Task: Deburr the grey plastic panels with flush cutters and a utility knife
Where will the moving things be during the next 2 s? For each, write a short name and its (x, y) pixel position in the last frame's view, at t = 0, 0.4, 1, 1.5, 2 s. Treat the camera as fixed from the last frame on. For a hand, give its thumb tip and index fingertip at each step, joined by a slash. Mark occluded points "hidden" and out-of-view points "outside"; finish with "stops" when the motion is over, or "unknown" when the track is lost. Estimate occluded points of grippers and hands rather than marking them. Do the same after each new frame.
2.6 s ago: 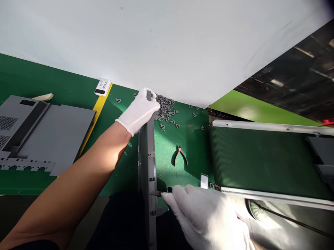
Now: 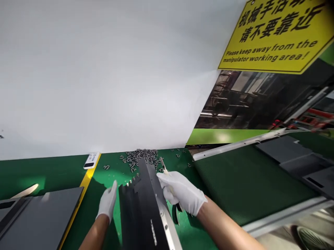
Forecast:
grey plastic panel: (146, 212) (133, 216) (132, 210) (131, 214) (132, 217)
slim silver utility knife: (164, 167) (160, 180) (133, 162) stops
left hand: (120, 176)/(121, 181) (138, 153)/(130, 161) (133, 151)/(129, 158) stops
right hand: (156, 171)/(162, 185) (156, 163)/(150, 180) (135, 160)/(143, 167) (135, 161)/(144, 168) (136, 163)/(146, 169)

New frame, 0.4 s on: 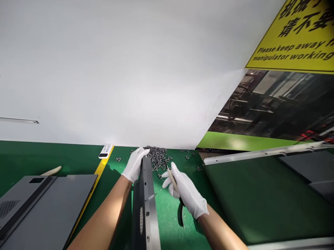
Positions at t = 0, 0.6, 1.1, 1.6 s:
grey plastic panel: (145, 212) (143, 205) (142, 209) (143, 212)
slim silver utility knife: (173, 181) (146, 158) stops
right hand: (170, 163)/(162, 179) (148, 156)/(155, 165) (148, 158)/(156, 166) (149, 160)/(158, 167)

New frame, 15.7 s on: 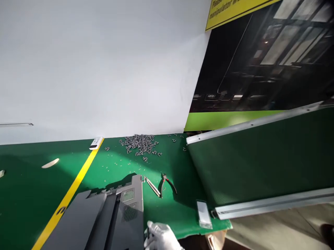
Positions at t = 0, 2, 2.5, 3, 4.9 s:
grey plastic panel: (102, 222) hidden (98, 194) hidden hidden
red and black flush cutters: (166, 183) (140, 193) (139, 194) (139, 196) (131, 160)
right hand: (147, 219)/(146, 232) (140, 210)/(141, 214) (138, 209)/(141, 215) (140, 212)/(142, 216) (129, 169)/(132, 179)

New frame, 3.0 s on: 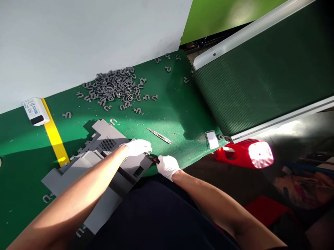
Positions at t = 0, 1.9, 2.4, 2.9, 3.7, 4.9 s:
red and black flush cutters: (153, 159) (119, 128) (113, 125) (113, 125) (113, 124) (165, 170)
right hand: (157, 163)/(159, 163) (122, 134)/(132, 140) (115, 132)/(125, 138) (115, 131)/(126, 139) (114, 130)/(125, 138) (164, 153)/(164, 167)

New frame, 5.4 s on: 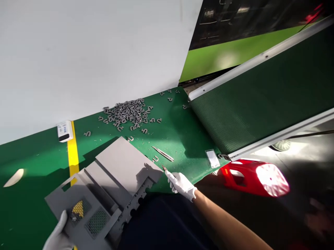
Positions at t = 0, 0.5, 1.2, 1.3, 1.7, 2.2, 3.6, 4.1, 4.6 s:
grey plastic panel: (102, 194) (119, 188) (125, 185) (125, 185) (124, 186) (124, 185) (126, 182) (123, 178) (123, 174)
red and black flush cutters: (169, 176) (162, 166) (163, 164) (162, 164) (162, 164) (161, 164) (165, 153) (136, 146) (134, 145)
left hand: (85, 230)/(90, 228) (145, 156)/(147, 155) (159, 155)/(157, 161) stops
right hand: (166, 170)/(170, 184) (161, 167)/(167, 174) (160, 167)/(165, 173) (160, 167)/(165, 173) (159, 167)/(165, 173) (158, 167)/(165, 171) (164, 153)/(165, 165) (133, 148)/(140, 155) (132, 147)/(138, 153)

